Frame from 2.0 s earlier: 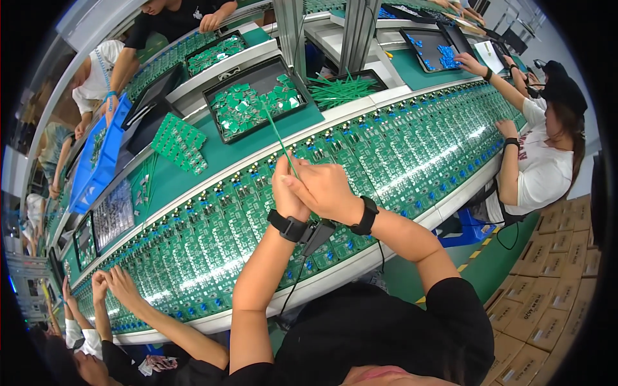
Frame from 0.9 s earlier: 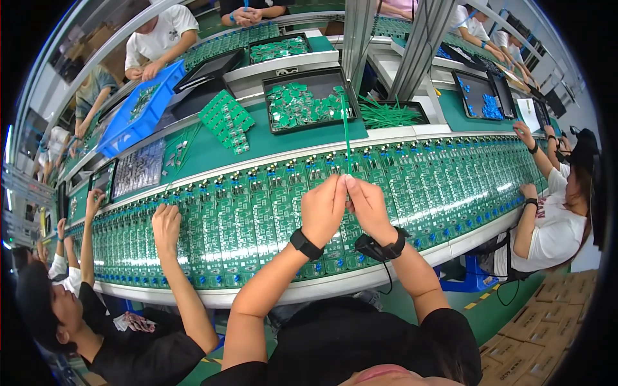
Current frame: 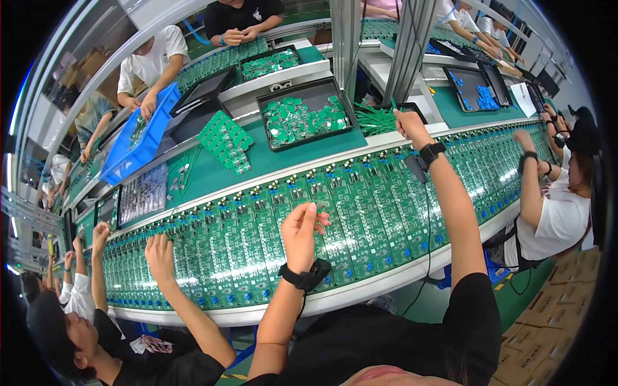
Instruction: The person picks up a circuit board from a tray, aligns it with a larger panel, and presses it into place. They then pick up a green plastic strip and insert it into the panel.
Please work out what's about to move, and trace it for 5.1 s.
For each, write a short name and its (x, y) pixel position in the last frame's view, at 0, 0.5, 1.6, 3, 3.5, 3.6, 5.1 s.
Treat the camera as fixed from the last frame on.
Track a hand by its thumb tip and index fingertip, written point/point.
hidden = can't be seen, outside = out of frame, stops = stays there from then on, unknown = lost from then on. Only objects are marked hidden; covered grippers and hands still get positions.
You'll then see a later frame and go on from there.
small green circuit board: (317, 209) (318, 221) (449, 186) (404, 164) stops
left hand: (311, 205)/(318, 207) (309, 219)/(315, 219) (277, 137)/(278, 128) (286, 136)/(283, 128) (292, 128)/(291, 122) (296, 127)/(295, 122) (291, 136)/(284, 133)
right hand: (391, 109)/(397, 130) (368, 214)/(367, 217) (448, 187)/(445, 177) (410, 168)/(405, 159) (407, 165)/(401, 158) stops

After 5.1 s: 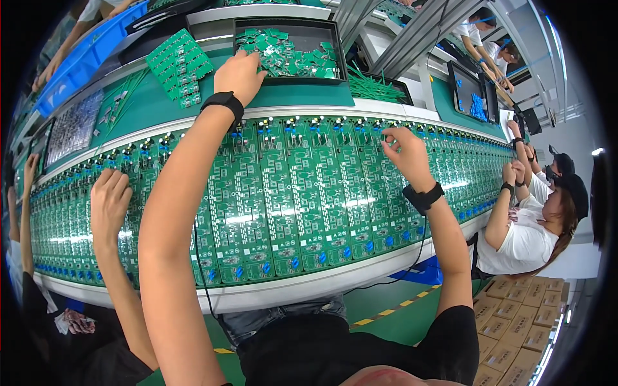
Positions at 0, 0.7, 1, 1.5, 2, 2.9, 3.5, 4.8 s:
small green circuit board: hidden hidden (259, 68) (266, 57) (353, 108) (405, 138) (400, 135) hidden
small green circuit board: hidden hidden hidden hidden hidden hidden (294, 59) (410, 120)
left hand: (262, 73)/(255, 68) (254, 73)/(251, 70) (257, 73)/(255, 71) (267, 56)/(269, 53) (346, 94)/(346, 94) (267, 75)/(259, 76) (292, 61)/(287, 59) (366, 117)/(357, 121)
right hand: (386, 145)/(385, 133) (386, 143)/(383, 132) (387, 142)/(384, 134) (384, 141)/(382, 132) (365, 107)/(360, 94) (406, 145)/(407, 135) (403, 141)/(402, 134) (413, 132)/(416, 116)

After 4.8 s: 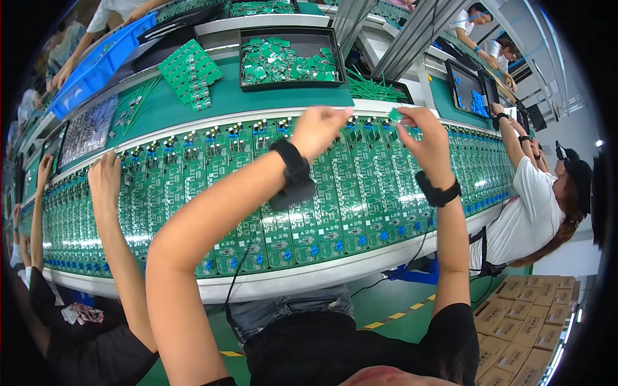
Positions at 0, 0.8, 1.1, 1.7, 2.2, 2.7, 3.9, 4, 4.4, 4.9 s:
small green circuit board: (395, 115) (390, 138) (387, 131) (385, 128) (384, 126) hidden hidden hidden hidden hidden
small green circuit board: hidden hidden hidden (271, 64) (308, 69) (362, 101) (407, 134) (407, 133) (403, 133) (405, 124)
small green circuit board: hidden hidden hidden hidden hidden hidden hidden hidden (284, 53) (309, 69)
left hand: (352, 116)/(345, 120) (274, 77)/(264, 78) (270, 77)/(263, 76) (269, 71)/(268, 67) (302, 71)/(306, 67) (354, 103)/(356, 91) (275, 73)/(276, 68) (274, 66)/(274, 61) (281, 56)/(281, 49) (304, 67)/(308, 59)
right hand: (400, 127)/(400, 110) (397, 144)/(393, 134) (394, 139)/(389, 131) (393, 137)/(387, 130) (393, 133)/(387, 125) (374, 95)/(362, 101) (410, 141)/(407, 130) (409, 140)/(407, 129) (408, 138)/(404, 128) (406, 129)/(407, 116)

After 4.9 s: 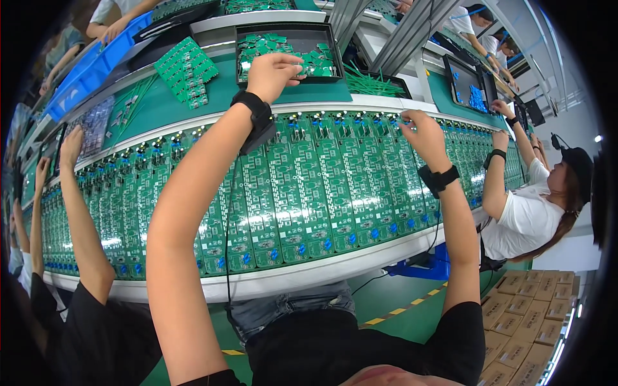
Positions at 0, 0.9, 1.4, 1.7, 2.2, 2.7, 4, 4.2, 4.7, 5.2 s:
small green circuit board: (302, 67) (389, 106) (399, 110) (405, 126) (396, 132) (398, 132) hidden hidden hidden hidden
small green circuit board: hidden hidden hidden hidden hidden hidden (364, 98) (374, 102) (404, 106) (411, 129)
left hand: (297, 64)/(301, 56) (385, 112)/(389, 105) (347, 81)/(354, 89) (265, 52)/(267, 55) (264, 75)/(259, 72) (266, 72)/(262, 67) (362, 103)/(356, 99) (375, 111)/(367, 108) (372, 108)/(366, 108) (284, 71)/(278, 64)
right hand: (402, 127)/(403, 114) (401, 105)/(390, 101) (406, 114)/(403, 106) (411, 130)/(410, 123) (402, 138)/(399, 127) (401, 136)/(399, 128) (370, 100)/(364, 100) (381, 104)/(374, 100) (408, 111)/(403, 104) (414, 131)/(412, 124)

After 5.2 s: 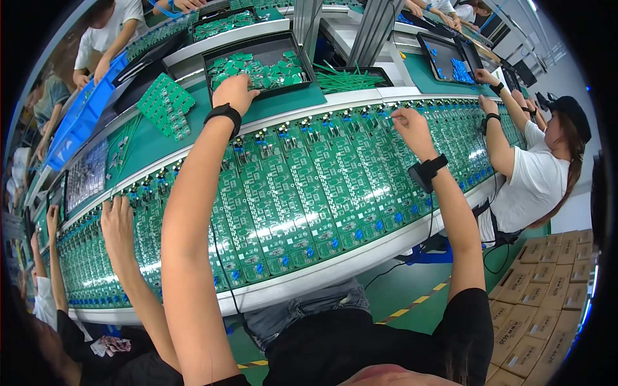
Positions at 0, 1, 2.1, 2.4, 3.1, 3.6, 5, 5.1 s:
small green circuit board: hidden (239, 79) (272, 88) (292, 97) (317, 118) (327, 122) (335, 130) (336, 130)
left hand: (254, 88)/(247, 82) (240, 80)/(239, 77) (269, 88)/(269, 86) (288, 94)/(289, 93) (315, 115)/(316, 116) (325, 122)/(325, 122) (332, 129)/(334, 129) (331, 128)/(333, 128)
right hand: (397, 121)/(394, 114) (394, 119)/(393, 114) (394, 116)/(392, 115) (393, 112)/(391, 111) (396, 121)/(393, 115) (392, 119)/(389, 113) (380, 117)/(380, 106) (369, 122)/(369, 109)

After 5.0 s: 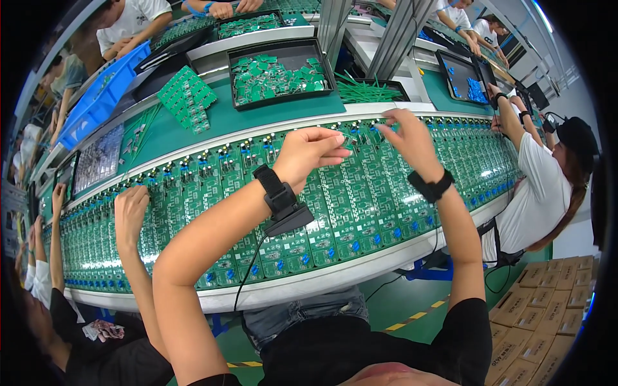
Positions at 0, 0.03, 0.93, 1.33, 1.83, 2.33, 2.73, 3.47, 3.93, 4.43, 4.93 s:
small green circuit board: (345, 139) (346, 140) (409, 134) (395, 136) (395, 135) (393, 135) (390, 135) hidden hidden hidden hidden
small green circuit board: hidden hidden hidden hidden hidden hidden hidden (328, 88) (380, 118) (421, 125) (410, 136)
small green circuit board: hidden hidden hidden hidden hidden hidden hidden hidden (354, 126) (338, 148) (339, 157)
left hand: (342, 138)/(344, 138) (341, 137)/(343, 137) (285, 90)/(277, 89) (262, 96)/(254, 93) (261, 99)/(254, 93) (260, 89)/(255, 86) (264, 93)/(259, 88) (320, 81)/(320, 78) (352, 115)/(349, 113) (340, 140)/(335, 138) (340, 148)/(337, 146)
right hand: (392, 131)/(393, 120) (380, 134)/(381, 122) (408, 135)/(407, 128) (399, 141)/(396, 134) (398, 140)/(395, 133) (397, 139)/(393, 131) (395, 138)/(391, 132) (378, 114)/(375, 109) (391, 122)/(383, 118) (421, 131)/(419, 126) (412, 139)/(410, 132)

